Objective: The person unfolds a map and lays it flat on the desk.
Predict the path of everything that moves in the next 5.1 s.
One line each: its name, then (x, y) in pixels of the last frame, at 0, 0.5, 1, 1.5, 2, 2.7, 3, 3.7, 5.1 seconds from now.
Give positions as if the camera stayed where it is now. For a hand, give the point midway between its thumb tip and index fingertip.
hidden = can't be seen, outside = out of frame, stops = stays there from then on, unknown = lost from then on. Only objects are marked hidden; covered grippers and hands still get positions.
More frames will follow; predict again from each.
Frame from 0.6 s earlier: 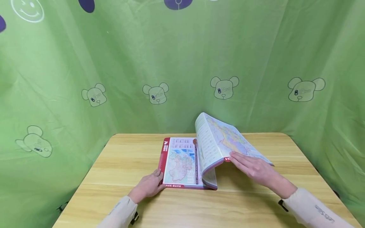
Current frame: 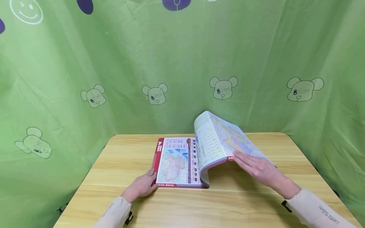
folding map with red edges: (209, 151) (213, 150) (219, 151) (218, 150) (219, 151) (218, 151) (220, 153) (225, 156) (227, 158)
right hand: (247, 160) (253, 161) (260, 162) (262, 162) (264, 164) (266, 166) (270, 167) (280, 171) (279, 180)

